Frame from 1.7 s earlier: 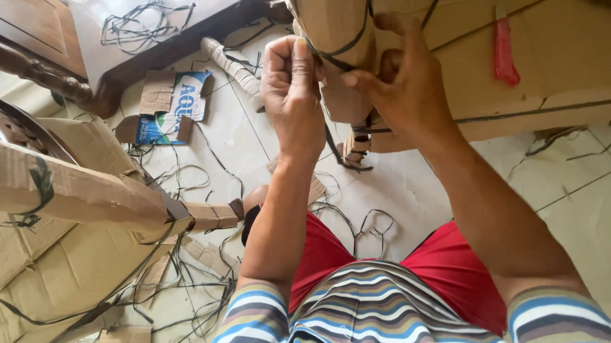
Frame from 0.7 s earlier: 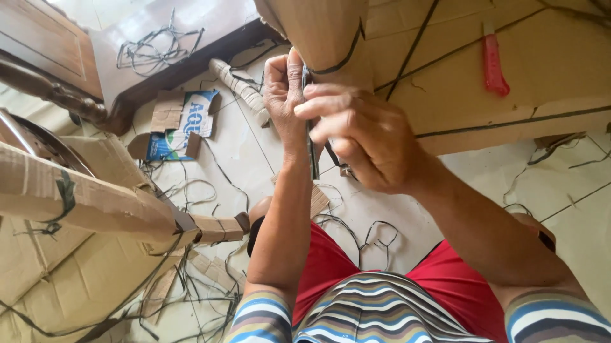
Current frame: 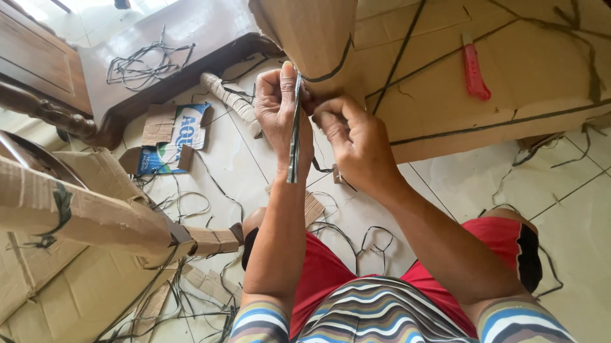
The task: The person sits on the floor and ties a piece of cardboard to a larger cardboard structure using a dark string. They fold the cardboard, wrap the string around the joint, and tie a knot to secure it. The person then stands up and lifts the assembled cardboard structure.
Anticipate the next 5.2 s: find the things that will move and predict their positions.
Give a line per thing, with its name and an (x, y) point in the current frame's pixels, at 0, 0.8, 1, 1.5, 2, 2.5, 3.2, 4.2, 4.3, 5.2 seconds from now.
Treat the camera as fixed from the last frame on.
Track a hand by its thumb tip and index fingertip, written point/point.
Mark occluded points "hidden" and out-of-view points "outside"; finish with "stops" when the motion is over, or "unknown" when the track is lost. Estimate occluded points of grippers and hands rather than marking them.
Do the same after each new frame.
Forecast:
brown cardboard sleeve: (315, 48) (315, 48) (315, 48) (315, 48) (332, 52) (332, 55) (333, 60) (328, 45) (326, 44) (325, 40)
wide dark string: (304, 81) (303, 99) (310, 84) (325, 78) (335, 77) (343, 70) (339, 81) (347, 83) (354, 55) (355, 94)
left hand: (286, 67)/(290, 89) (283, 71)/(291, 87) (267, 68)/(277, 84) (291, 66)/(287, 88) (320, 73)/(305, 67) (332, 74)/(305, 61) (322, 75)/(305, 65) (347, 54)/(302, 67) (347, 54)/(302, 65) (341, 47)/(303, 58)
right hand: (324, 118)/(321, 119) (307, 96)/(298, 96) (333, 86)/(320, 103) (377, 32)/(371, 50) (339, 52)/(327, 20) (342, 32)/(347, 15) (350, 47)/(343, 31) (338, 65)/(349, 42) (340, 81)/(351, 56) (417, 59)/(420, 98)

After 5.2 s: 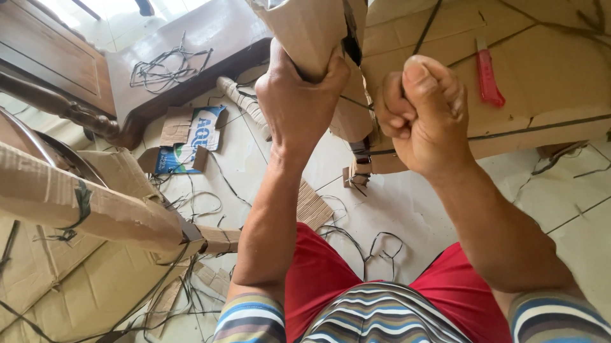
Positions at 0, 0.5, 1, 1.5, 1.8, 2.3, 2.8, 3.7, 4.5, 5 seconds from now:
brown cardboard sleeve: (323, 50) (324, 52) (312, 60) stops
wide dark string: (353, 101) (337, 89) (323, 89) (330, 85) (331, 87) (336, 96) (334, 97) (331, 90) (320, 95) (320, 99)
left hand: (341, 56)/(304, 66) (343, 64)/(300, 68) (288, 91)/(266, 122) (334, 140)/(328, 180) (340, 138)/(355, 163) (372, 155)/(371, 184) (331, 131)/(345, 120) (315, 99)/(326, 104) (318, 111)/(326, 114) (316, 122)/(295, 113)
right hand: (410, 69)/(417, 106) (355, 83)/(353, 77) (362, 71)/(364, 80) (349, 96)/(334, 98) (350, 99)/(334, 94) (351, 110)/(342, 103) (341, 114)/(340, 126) (366, 98)/(359, 117) (340, 120)/(321, 99) (328, 112)/(329, 97)

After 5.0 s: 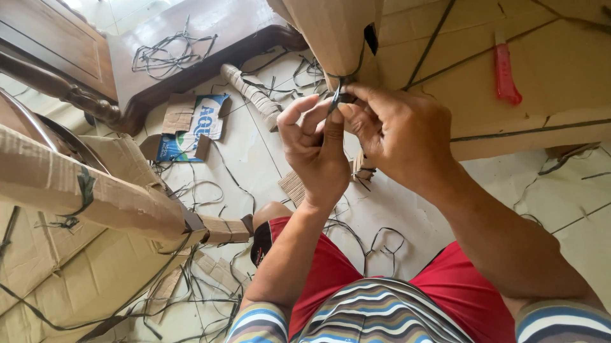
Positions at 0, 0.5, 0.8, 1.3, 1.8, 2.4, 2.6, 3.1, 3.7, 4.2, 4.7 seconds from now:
brown cardboard sleeve: (339, 43) (339, 43) (339, 43) (339, 43) (364, 82) (369, 118) (335, 41) stops
wide dark string: (339, 91) (346, 86) (352, 82) (351, 78) (343, 72) stops
thin dark string: (385, 243) (385, 243) (385, 243) (385, 243) (385, 243) (385, 243) (385, 243) (370, 231) (385, 174) (437, 122) (383, 81)
left hand: (335, 114)/(313, 104) (343, 111)/(330, 105) (342, 107)/(336, 138) (325, 121)/(313, 149) (309, 202)/(312, 206) (319, 235)/(321, 239) (312, 223)/(313, 223) (325, 221)/(322, 215) (360, 155)/(368, 163) (346, 144)/(356, 148) (328, 95)/(331, 95)
right hand: (347, 105)/(349, 89) (360, 83)/(352, 92) (388, 54)/(382, 73) (407, 18)/(400, 32) (367, 117)/(372, 67) (373, 151)/(386, 109) (370, 206)/(364, 200) (373, 229)/(373, 228) (385, 177)/(383, 177) (464, 138)/(460, 141) (392, 81)/(391, 82)

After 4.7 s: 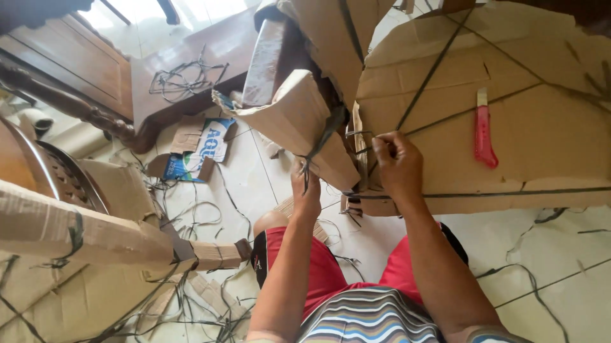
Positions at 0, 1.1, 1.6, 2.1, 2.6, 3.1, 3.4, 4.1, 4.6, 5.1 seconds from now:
thin dark string: (361, 152) (340, 210) (340, 210) (329, 213) (333, 217) (335, 200) (328, 200) (326, 199) (322, 188) (333, 189)
left hand: (316, 151)/(321, 149) (335, 214)/(349, 226) (343, 215)/(357, 221) (332, 215)/(333, 207) (335, 210)/(332, 212) (341, 202)/(345, 211) (333, 203)/(339, 204) (322, 201)/(327, 208) (286, 172)/(293, 191) (324, 189)/(327, 193)
right hand: (378, 142)/(377, 143) (356, 229)/(347, 231) (365, 205)/(358, 203) (340, 209)/(340, 214) (338, 231)/(338, 241) (357, 210)/(351, 202) (350, 197)/(347, 196) (374, 177)/(368, 183) (386, 155)/(381, 164) (396, 177)/(391, 180)

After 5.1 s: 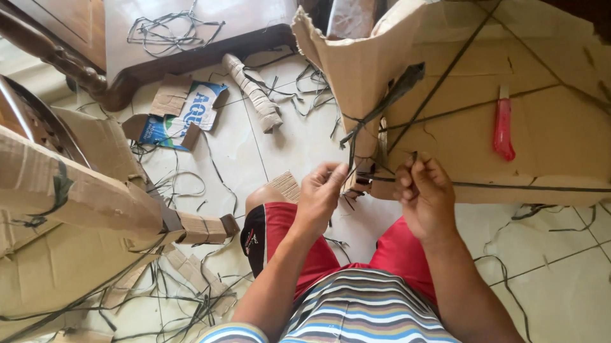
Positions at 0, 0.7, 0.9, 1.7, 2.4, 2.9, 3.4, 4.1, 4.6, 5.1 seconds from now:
brown cardboard sleeve: (361, 84) (361, 84) (361, 84) (361, 84) (361, 84) (361, 84) (361, 84) (361, 84) (361, 84) (352, 72)
left hand: (346, 165)/(347, 169) (385, 188)/(381, 196) (385, 188)/(380, 196) (364, 170)/(367, 178) (363, 169)/(363, 168) (363, 174)/(364, 173) (361, 179)/(358, 173) (338, 176)/(326, 161) (376, 144)/(320, 112) (383, 48)/(318, 29)
right hand: (421, 160)/(414, 163) (408, 174)/(403, 168) (373, 175)/(375, 173) (387, 188)/(378, 191) (376, 172)/(370, 164) (374, 174)/(371, 166) (383, 161)/(376, 169) (420, 137)/(421, 131) (481, 136)/(491, 116) (365, 172)/(390, 124)

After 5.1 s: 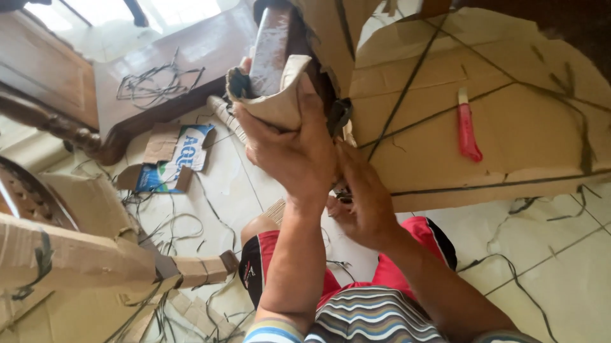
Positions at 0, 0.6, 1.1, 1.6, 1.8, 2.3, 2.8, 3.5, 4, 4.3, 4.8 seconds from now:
left hand: (305, 86)/(249, 77) (304, 247)/(287, 229) (289, 230)/(275, 216) (289, 264)/(281, 263) (300, 309)/(291, 307) outside outside outside outside outside outside/(5, 309)
right hand: (331, 191)/(345, 144) (457, 151)/(468, 127) (460, 150)/(467, 129) (448, 143)/(456, 122) (448, 154)/(464, 112) outside outside outside outside outside (325, 309)/(326, 297)

